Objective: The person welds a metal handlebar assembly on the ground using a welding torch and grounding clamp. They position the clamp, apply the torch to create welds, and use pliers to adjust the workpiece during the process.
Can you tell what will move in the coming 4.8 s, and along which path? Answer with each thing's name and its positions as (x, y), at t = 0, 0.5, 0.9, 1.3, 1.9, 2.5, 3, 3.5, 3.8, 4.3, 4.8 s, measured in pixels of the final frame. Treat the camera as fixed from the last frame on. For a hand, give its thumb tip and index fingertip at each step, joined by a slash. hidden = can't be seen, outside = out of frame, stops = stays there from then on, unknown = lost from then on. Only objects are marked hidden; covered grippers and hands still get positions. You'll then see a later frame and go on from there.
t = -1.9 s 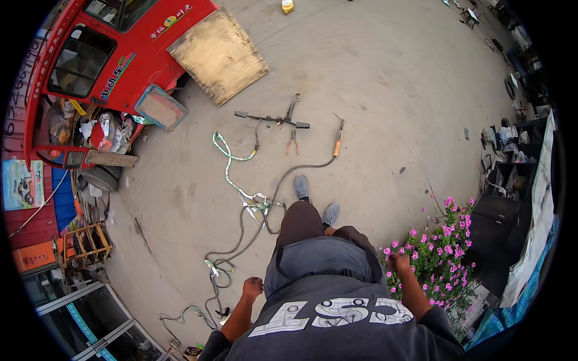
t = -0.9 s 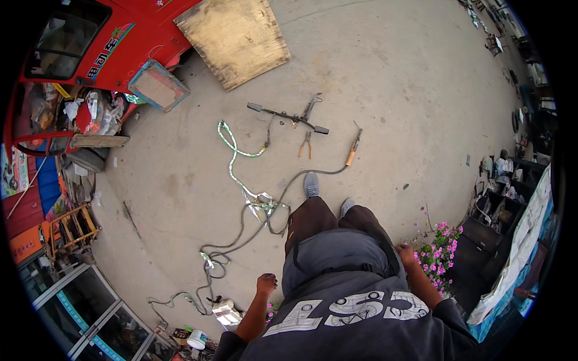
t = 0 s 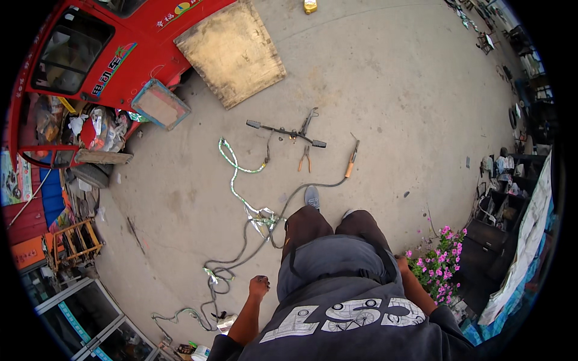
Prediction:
small dark metal tab: (281, 139) (281, 139) (281, 139) (281, 139) (281, 139) (281, 139) (281, 139) (278, 138) (275, 140) (278, 147) (288, 152)
left hand: (266, 277)/(268, 279) (266, 282)/(268, 284) (273, 291)/(275, 290) (296, 278)/(294, 277) (293, 274)/(288, 281) (266, 270)/(271, 279) (282, 163)/(280, 164) (280, 139)/(273, 141) (276, 141)/(273, 142) (276, 148)/(276, 149) (284, 152)/(285, 155)
right hand: (389, 256)/(388, 259) (386, 255)/(384, 257) (391, 237)/(389, 240) (381, 253)/(381, 250) (367, 280)/(369, 279) (347, 238)/(350, 238) (317, 174)/(318, 174) (311, 168)/(315, 167) (310, 168)/(312, 166) (311, 171)/(315, 169) (315, 167)/(312, 167)

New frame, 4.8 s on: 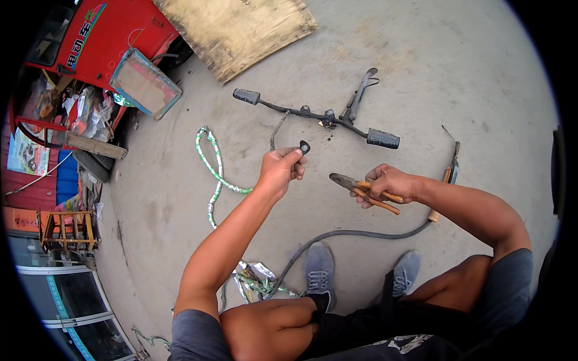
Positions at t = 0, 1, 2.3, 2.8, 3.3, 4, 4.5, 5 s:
orange-handled pliers: (356, 187) (380, 119) (391, 123) (389, 122) (388, 128) (406, 212) (385, 201) (376, 203)
small dark metal tab: (304, 147) (375, 166) (385, 161) (382, 165) (371, 168) (366, 187) stops
left hand: (300, 151)/(302, 158) (354, 159)/(354, 168) (356, 160)/(361, 149) (355, 165)/(358, 151) (353, 166)/(353, 153) (358, 187)/(360, 183) (334, 189)/(332, 187) (332, 188)/(330, 186)
right hand: (372, 195)/(363, 193) (371, 147)/(371, 133) (383, 153)/(378, 135) (382, 156)/(377, 137) (382, 155)/(384, 144) (406, 233)/(410, 227) (382, 219)/(388, 216) (377, 215)/(385, 220)

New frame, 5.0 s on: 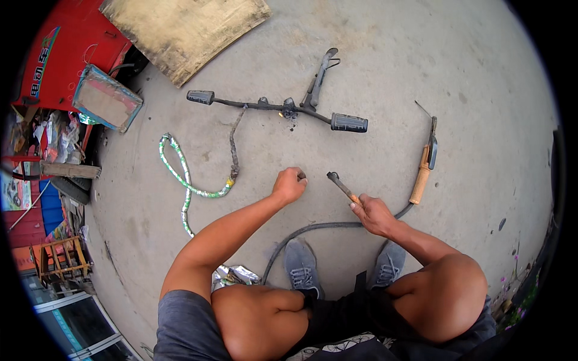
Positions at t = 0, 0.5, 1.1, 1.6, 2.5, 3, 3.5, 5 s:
orange-handled pliers: (350, 194) (357, 188) (351, 189) (352, 188) (355, 185) (354, 186) (358, 184) (356, 179)
left hand: (304, 180)/(302, 178) (301, 182)/(298, 180) (302, 183)/(298, 181) (299, 184)/(296, 183) (297, 186)/(293, 185) stops
right hand: (353, 205)/(364, 208) (357, 201)/(366, 203) (354, 199)/(364, 202) (354, 197)/(364, 202) (355, 196)/(365, 201) (354, 195)/(364, 200) (357, 196)/(366, 203) (355, 190)/(362, 199)

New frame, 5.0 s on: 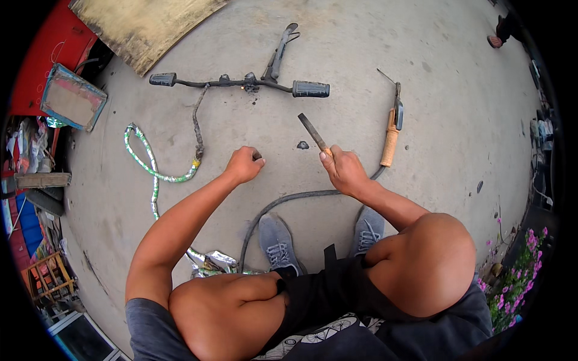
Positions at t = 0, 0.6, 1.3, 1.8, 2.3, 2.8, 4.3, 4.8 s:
orange-handled pliers: (323, 146) (321, 160) (328, 162) (337, 153) (344, 155) (348, 158) (338, 157) (328, 139)
small dark metal tab: (303, 145) (303, 145) (303, 145) (303, 145) (321, 153) (322, 155) (329, 122) (342, 100)
left hand: (262, 161)/(258, 160) (265, 160)/(261, 160) (269, 159)/(265, 158) (277, 156)/(276, 155) (308, 160)/(309, 152) (311, 161)/(310, 156) (311, 144)/(304, 137) (332, 180)/(326, 156)
right hand: (323, 157)/(332, 166) (320, 166)/(332, 172) (326, 167)/(337, 174) (337, 162)/(345, 170) (342, 168)/(345, 175) (346, 171)/(347, 179) (341, 168)/(339, 182) (321, 162)/(313, 159)

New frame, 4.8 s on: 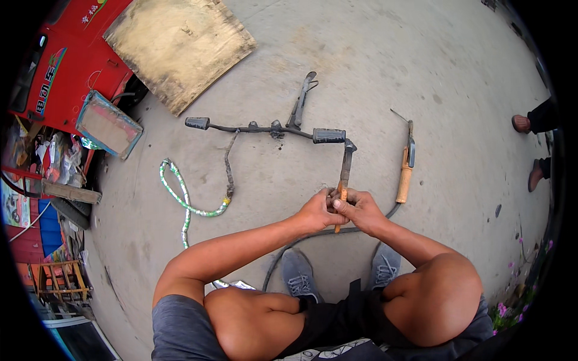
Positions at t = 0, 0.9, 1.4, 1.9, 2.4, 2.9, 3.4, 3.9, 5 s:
orange-handled pliers: (343, 180) (264, 169) (261, 160) (266, 158) (266, 157) (266, 157) (267, 157) stops
small dark metal tab: (350, 145) (248, 141) (240, 133) (245, 132) (246, 130) (246, 130) (247, 130) (245, 131) (240, 134)
welding torch with orange handle: (407, 163) (407, 163) (410, 164) (411, 164) (411, 164) (411, 164) (413, 164) (417, 161) (292, 130)
left hand: (347, 218)/(343, 196) (272, 181)/(269, 185) (270, 169)/(267, 177) (274, 166)/(272, 174) (276, 165)/(271, 172) (277, 164)/(272, 172) (276, 163)/(273, 172) (278, 163)/(272, 171) (282, 161)/(276, 168)
right hand: (336, 202)/(330, 199) (412, 167)/(423, 163) (409, 168)/(418, 169) (408, 172)/(416, 172) (408, 173)/(415, 172) (405, 173)/(416, 169) (407, 175)/(414, 173) (413, 170)/(411, 167) (299, 146)/(305, 147)

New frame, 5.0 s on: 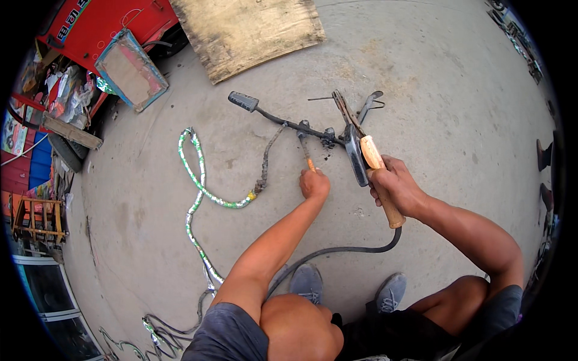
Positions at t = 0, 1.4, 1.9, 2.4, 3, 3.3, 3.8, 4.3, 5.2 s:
welding torch with orange handle: (368, 155) (331, 158) (332, 158) (336, 153) stops
right hand: (370, 175)/(370, 175) (324, 171)/(347, 173) (327, 170)/(348, 170) (329, 166)/(352, 168) stops

